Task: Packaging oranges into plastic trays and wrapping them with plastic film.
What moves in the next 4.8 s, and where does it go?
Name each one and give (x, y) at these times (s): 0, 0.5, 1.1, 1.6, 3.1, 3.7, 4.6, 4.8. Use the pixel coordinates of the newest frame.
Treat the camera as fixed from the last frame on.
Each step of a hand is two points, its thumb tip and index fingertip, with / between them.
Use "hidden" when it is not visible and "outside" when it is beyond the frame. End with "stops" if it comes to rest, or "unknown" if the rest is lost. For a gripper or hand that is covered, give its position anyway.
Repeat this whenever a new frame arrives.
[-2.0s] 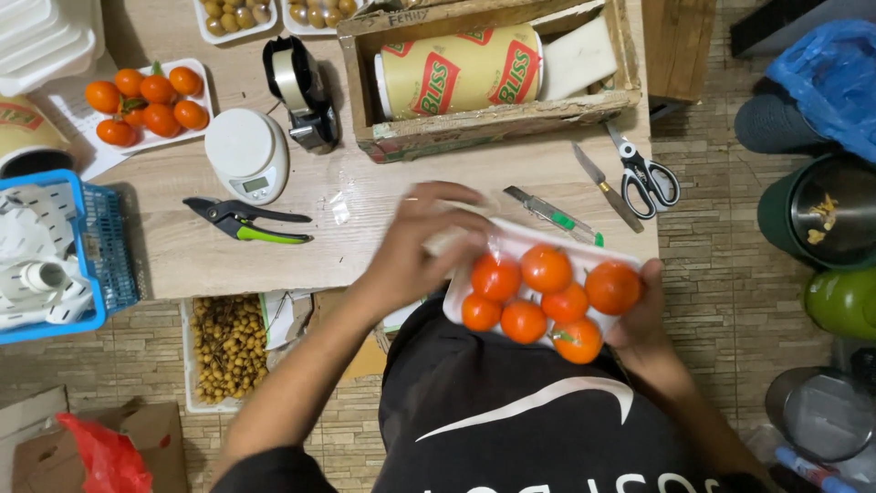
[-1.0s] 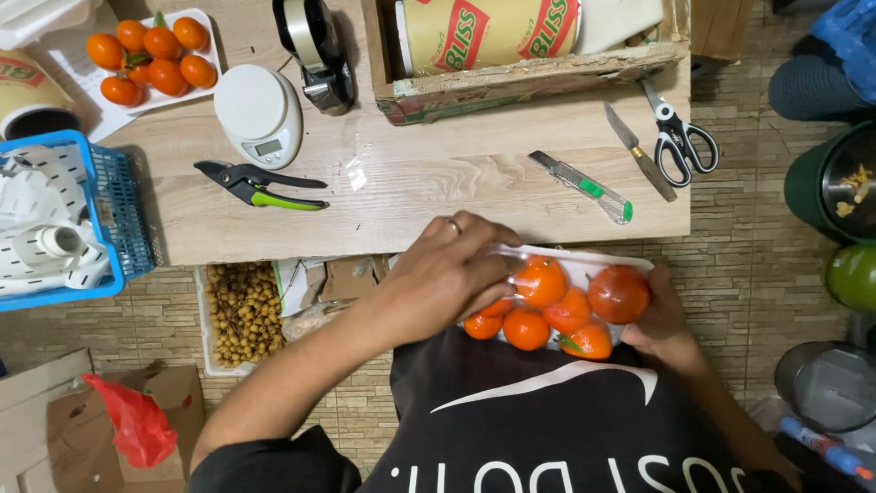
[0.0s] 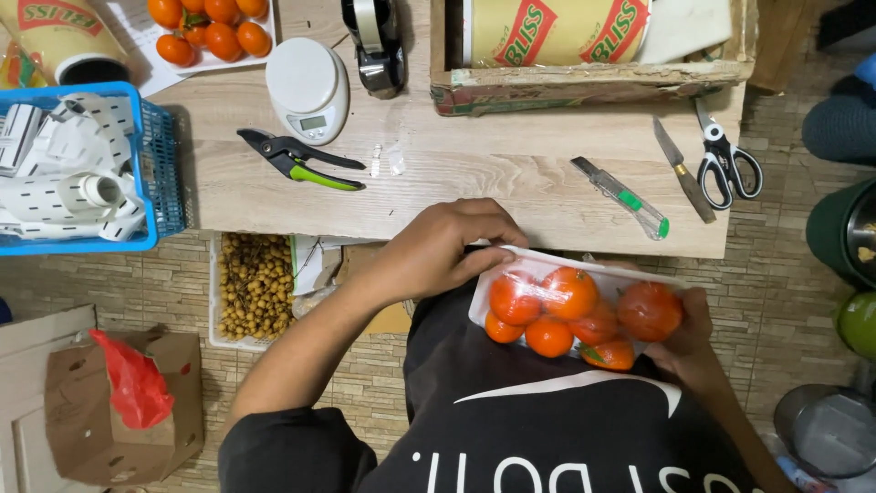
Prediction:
white foam tray of oranges in plastic film: (578, 308) (578, 320) (611, 315) (651, 305) (679, 294) (671, 302) (670, 287) (669, 287)
left hand: (514, 257)/(525, 249) (585, 292)/(585, 286) (639, 266)/(623, 272) (676, 248)/(666, 243) (626, 247)/(639, 239) (649, 274)/(657, 278) (637, 216)/(633, 218) (638, 205)/(641, 181)
right hand: (697, 290)/(638, 289) (705, 320)/(596, 273) (746, 313)/(643, 270) (795, 270)/(666, 248) (805, 284)/(671, 258) (802, 298)/(672, 264) (809, 278)/(669, 235) (803, 269)/(657, 223)

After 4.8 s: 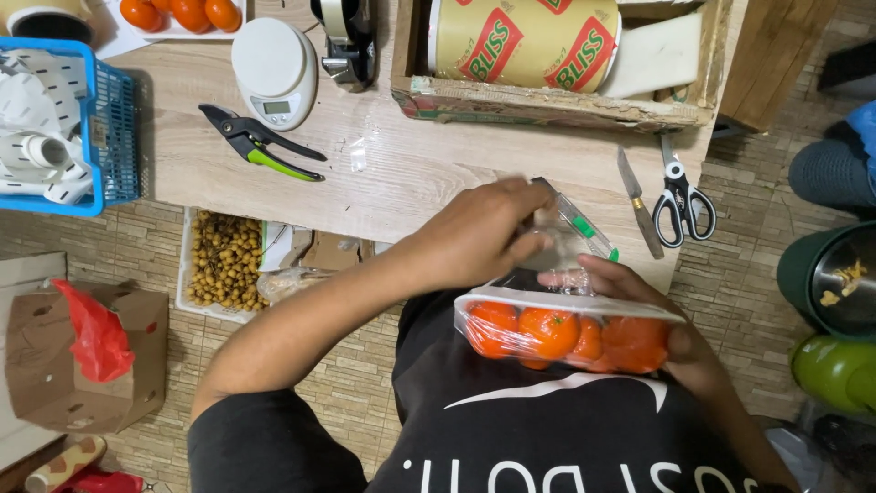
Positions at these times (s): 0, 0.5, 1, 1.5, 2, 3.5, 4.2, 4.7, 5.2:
white foam tray of oranges in plastic film: (568, 330) (571, 322) (561, 325) (559, 326) (554, 332) (537, 326) (535, 340) stops
left hand: (553, 245)/(561, 220) (593, 275)/(584, 270) (549, 319)/(543, 289) (524, 284)/(524, 285) (506, 282)/(484, 285) (531, 273)/(512, 287) (526, 288)/(506, 301) (528, 298)/(506, 312) (526, 297)/(504, 312)
right hand: (677, 336)/(577, 262) (659, 340)/(610, 286) (678, 323)/(574, 280) (665, 307)/(562, 283) (671, 318)/(560, 287) (616, 325)/(583, 264) (575, 280)/(578, 289) (608, 320)/(611, 324) (567, 277)/(571, 292)

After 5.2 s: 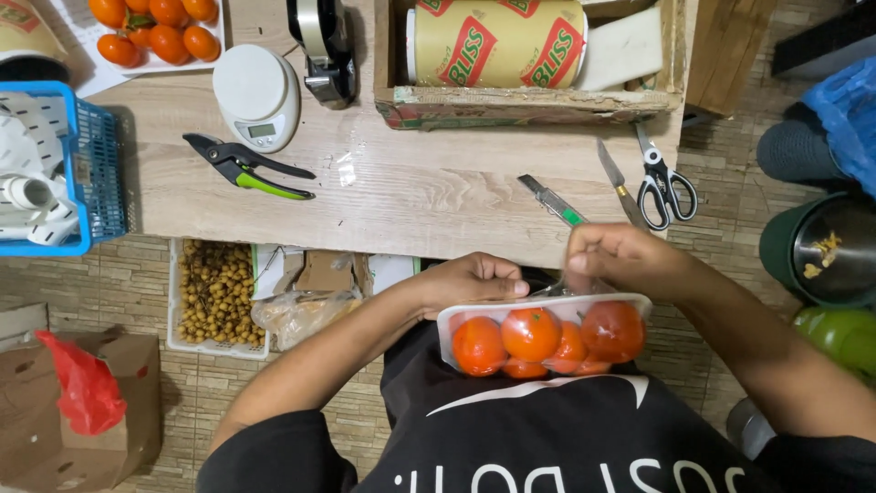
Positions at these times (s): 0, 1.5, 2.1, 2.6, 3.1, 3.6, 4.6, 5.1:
white foam tray of oranges in plastic film: (543, 334) (510, 320) (406, 204) (381, 189) (388, 197) stops
black tape dispenser: (323, 48) (323, 48) (323, 48) (323, 48) (322, 38) (322, 31) (320, 26) (308, 23)
left hand: (528, 286)/(509, 304) (466, 289)/(477, 291) (365, 179)/(400, 188) (358, 176)/(367, 190) (313, 110)/(303, 81) (334, 90)/(327, 71) stops
right hand: (567, 260)/(572, 275) (633, 278)/(531, 300) (410, 281)/(411, 208) (390, 267)/(373, 221) (337, 91)/(349, 91) (333, 94)/(332, 103) (344, 101)/(331, 96) (350, 94)/(350, 95)

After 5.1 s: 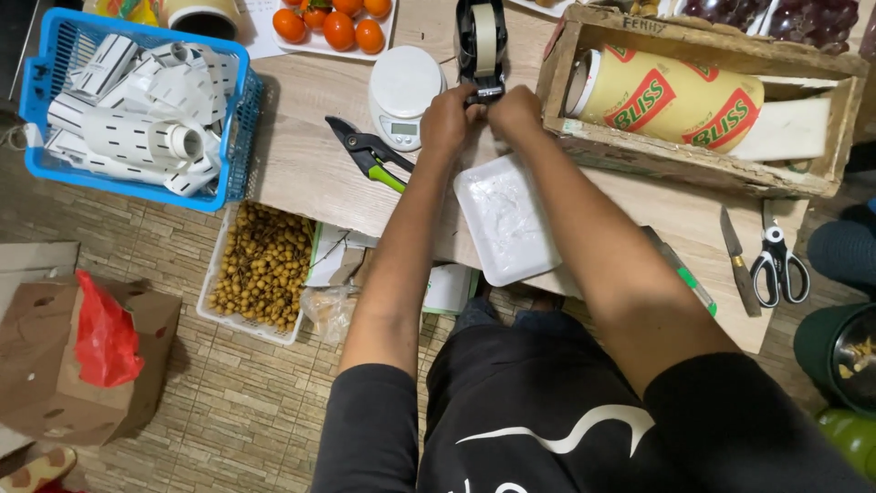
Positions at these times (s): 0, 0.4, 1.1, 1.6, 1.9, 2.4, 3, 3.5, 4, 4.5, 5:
black tape dispenser: (480, 45) (483, 47) (487, 66) stops
strip of clear tape: hidden (486, 131) (524, 158) (539, 223) (558, 244) (556, 258) (555, 275) (552, 261) (559, 222) (623, 265) (553, 239)
left hand: (478, 107)/(480, 90) (470, 93)/(469, 74) (483, 196)/(484, 164) (534, 233)/(527, 237) (553, 249)/(531, 253) (559, 262)/(545, 265) (540, 257)/(531, 263) (492, 251)/(498, 257) (456, 194)/(467, 200) (561, 246)/(592, 262) (503, 210)/(511, 200)
right hand: (494, 117)/(493, 119) (504, 102)/(496, 103) (556, 126)/(560, 118) (560, 205)/(545, 198) (577, 202)/(563, 236) (573, 273)/(548, 266) (574, 312)/(557, 304) (617, 300)/(605, 263) (651, 246)/(652, 236) (667, 276)/(671, 267) (607, 269)/(609, 258)

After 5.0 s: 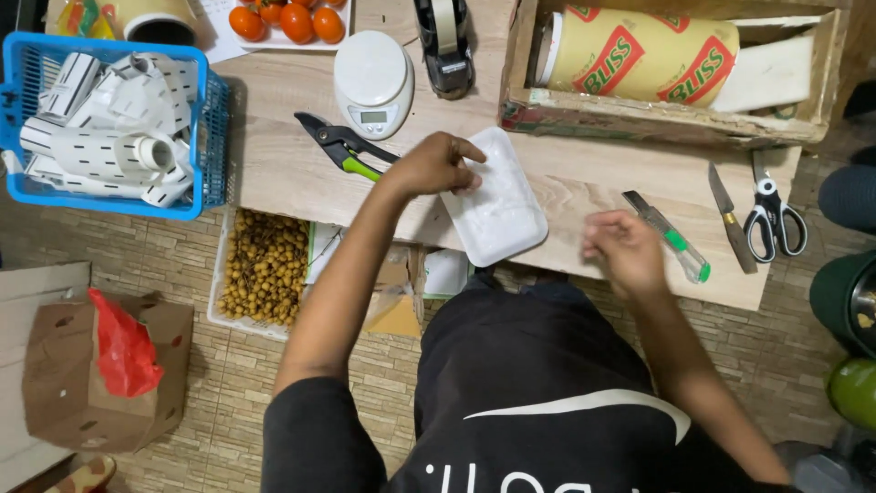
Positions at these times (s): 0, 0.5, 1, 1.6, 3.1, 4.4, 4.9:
black tape dispenser: (445, 40) (445, 40) (445, 40) (445, 40) (442, 29) (444, 22) (445, 37)
strip of clear tape: (531, 208) (510, 199) (506, 193) (504, 194) hidden hidden hidden
left hand: (477, 183)/(485, 172) (466, 159)/(472, 159) (467, 155)/(470, 152) (468, 162)/(460, 139) (451, 90)/(447, 72) (444, 69)/(474, 78) (455, 88)/(460, 97)
right hand: (588, 234)/(590, 222) (552, 234)/(552, 229) (545, 231)/(547, 227) (540, 226)/(551, 223) (443, 65)/(454, 71) (480, 193)/(471, 198) (483, 187)/(475, 192)

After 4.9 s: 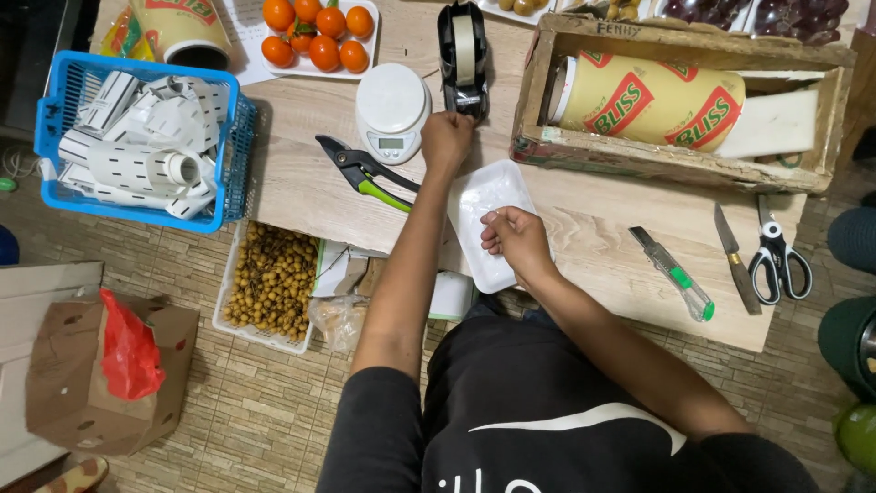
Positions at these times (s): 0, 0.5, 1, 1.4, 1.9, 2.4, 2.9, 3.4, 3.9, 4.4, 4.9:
strip of clear tape: (479, 170) (478, 215) (477, 234) (478, 232) (487, 227) (483, 229) (489, 228) (493, 228) hidden hidden hidden
left hand: (469, 118)/(474, 127) (447, 164)/(426, 140) (444, 188)/(444, 183) (441, 182)/(439, 174) (455, 182)/(455, 178) (456, 179)/(436, 166) (456, 175)/(455, 179) (444, 176)/(447, 170) (452, 184)/(450, 179) (469, 210)/(435, 199) (475, 229)/(442, 219)
right hand: (491, 215)/(483, 219) (508, 255)/(506, 241) (510, 275)/(517, 270) (513, 277)/(521, 272) (517, 273)/(527, 272) (511, 276)/(529, 274) (524, 278)/(541, 282) (537, 280)/(547, 279) (470, 278)/(472, 227) (590, 368)/(547, 357) outside

